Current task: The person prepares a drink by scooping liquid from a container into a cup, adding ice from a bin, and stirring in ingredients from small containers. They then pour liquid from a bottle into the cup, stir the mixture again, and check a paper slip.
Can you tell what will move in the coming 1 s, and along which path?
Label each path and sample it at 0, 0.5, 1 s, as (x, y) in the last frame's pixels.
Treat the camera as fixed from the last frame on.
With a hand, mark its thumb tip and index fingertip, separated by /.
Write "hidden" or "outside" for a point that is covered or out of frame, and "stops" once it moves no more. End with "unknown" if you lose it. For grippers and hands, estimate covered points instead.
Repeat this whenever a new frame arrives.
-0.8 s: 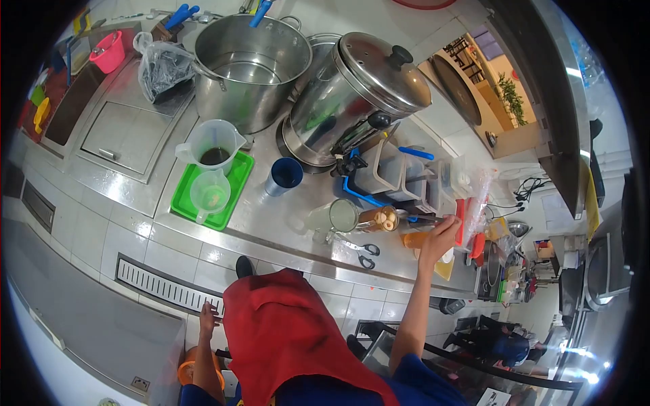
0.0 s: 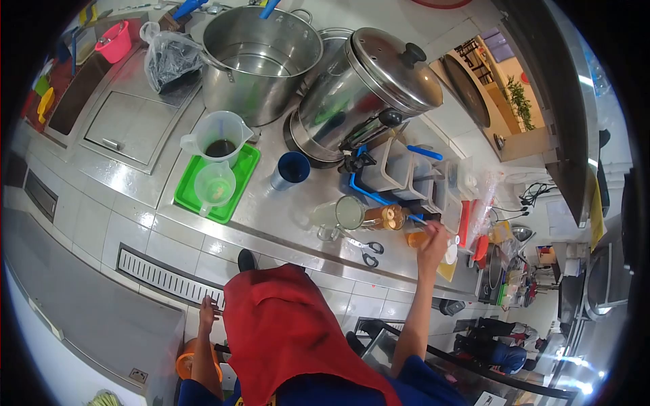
thin drinking straw: (418, 227) (352, 209) (346, 210)
right hand: (433, 225)/(432, 224) (373, 210)/(369, 209) (358, 205)/(355, 206)

